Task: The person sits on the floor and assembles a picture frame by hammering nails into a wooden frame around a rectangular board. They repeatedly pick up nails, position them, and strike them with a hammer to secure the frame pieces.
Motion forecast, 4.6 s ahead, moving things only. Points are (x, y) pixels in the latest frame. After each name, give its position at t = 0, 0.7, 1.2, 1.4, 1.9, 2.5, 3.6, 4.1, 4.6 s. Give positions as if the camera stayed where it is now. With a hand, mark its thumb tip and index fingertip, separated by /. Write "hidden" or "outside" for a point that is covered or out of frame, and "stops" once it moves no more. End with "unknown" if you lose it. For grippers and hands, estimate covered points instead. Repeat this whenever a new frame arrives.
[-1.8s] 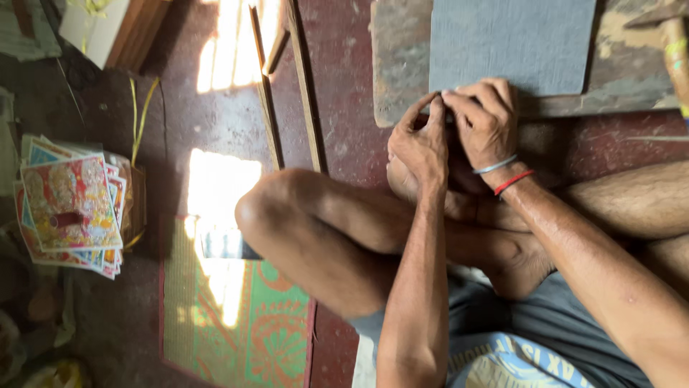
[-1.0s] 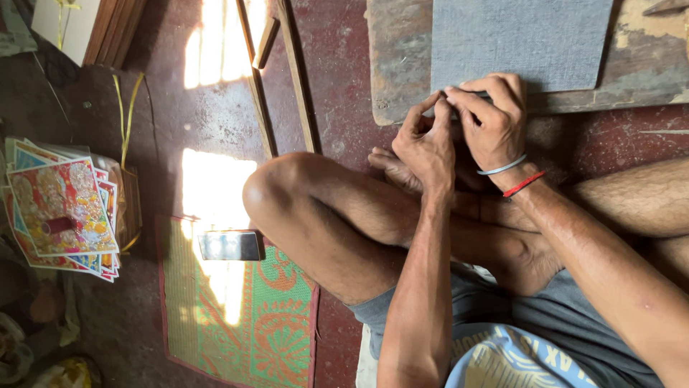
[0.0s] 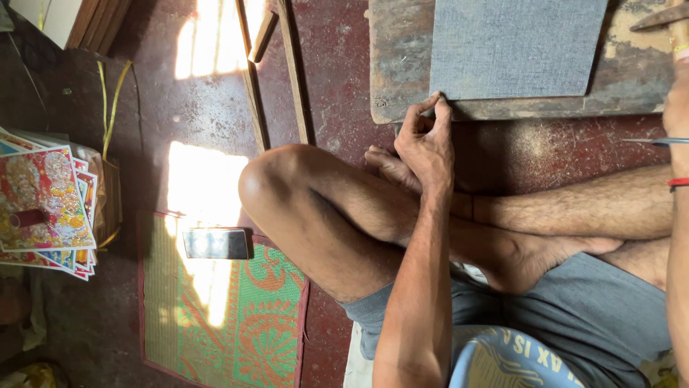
wooden-handled hammer: (678, 32) (470, 82) (434, 87) (436, 78) (438, 85) (426, 91) (433, 84) (426, 85) (433, 72)
picture frame with grey backing board: (516, 47) (505, 55) (508, 56) (514, 57) (513, 55) (507, 60) (517, 51) stops
left hand: (441, 100)/(436, 94) (437, 101)/(431, 96) (439, 101)/(432, 95) (441, 102)/(434, 95) (441, 97)/(435, 90) (441, 100)/(434, 94) (442, 63)/(437, 69) (438, 58)/(436, 61) (439, 61)/(434, 67)
right hand: (672, 56)/(663, 57) (476, 99)/(472, 92) (461, 101)/(461, 91) (468, 96)/(467, 84) (466, 97)/(466, 87) (460, 101)/(461, 93) (465, 104)/(476, 75) (464, 95)/(464, 83) (475, 89)/(474, 67)

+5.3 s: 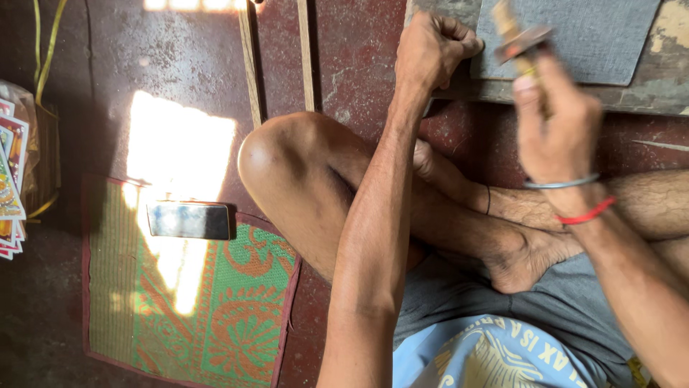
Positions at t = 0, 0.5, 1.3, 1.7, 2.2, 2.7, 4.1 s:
wooden-handled hammer: (523, 54) (538, 43) (668, 29) outside outside (584, 34) (541, 53)
picture frame with grey backing board: (568, 39) (565, 34) (584, 30) (605, 32) (600, 38) (608, 23) (614, 15)
left hand: (477, 40)/(471, 44) (479, 41)/(469, 45) (511, 99)/(487, 63) (521, 106)/(523, 82) (513, 72)/(507, 78) (520, 30)/(512, 17) (521, 84)/(482, 28)
right hand: (524, 72)/(517, 49) (544, 67)/(534, 71) (633, 63)/(672, 51) outside outside (578, 71)/(599, 45) (549, 75)/(558, 50)

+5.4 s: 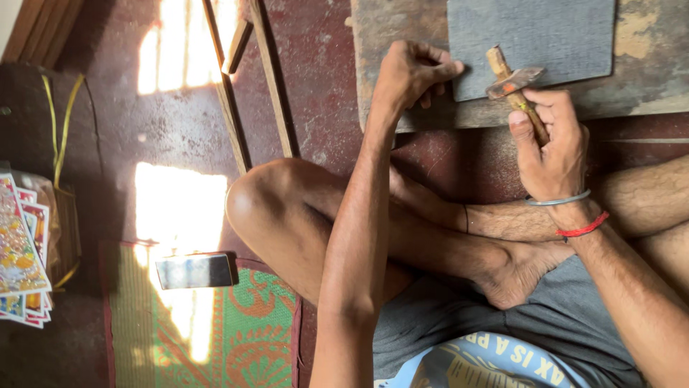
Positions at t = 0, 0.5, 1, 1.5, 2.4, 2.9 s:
wooden-handled hammer: (514, 92) (530, 79) (523, 80) (522, 79) (513, 88) (515, 89)
left hand: (459, 65)/(449, 69) (465, 93)/(454, 99) (467, 101)/(457, 107) (468, 101)/(460, 109) (470, 104)/(458, 107) (471, 104)/(460, 113)
right hand: (513, 111)/(529, 100) (509, 101)/(535, 87) (505, 96)/(529, 98) (500, 97)/(530, 93) (496, 106)/(522, 99) (499, 107)/(522, 96)

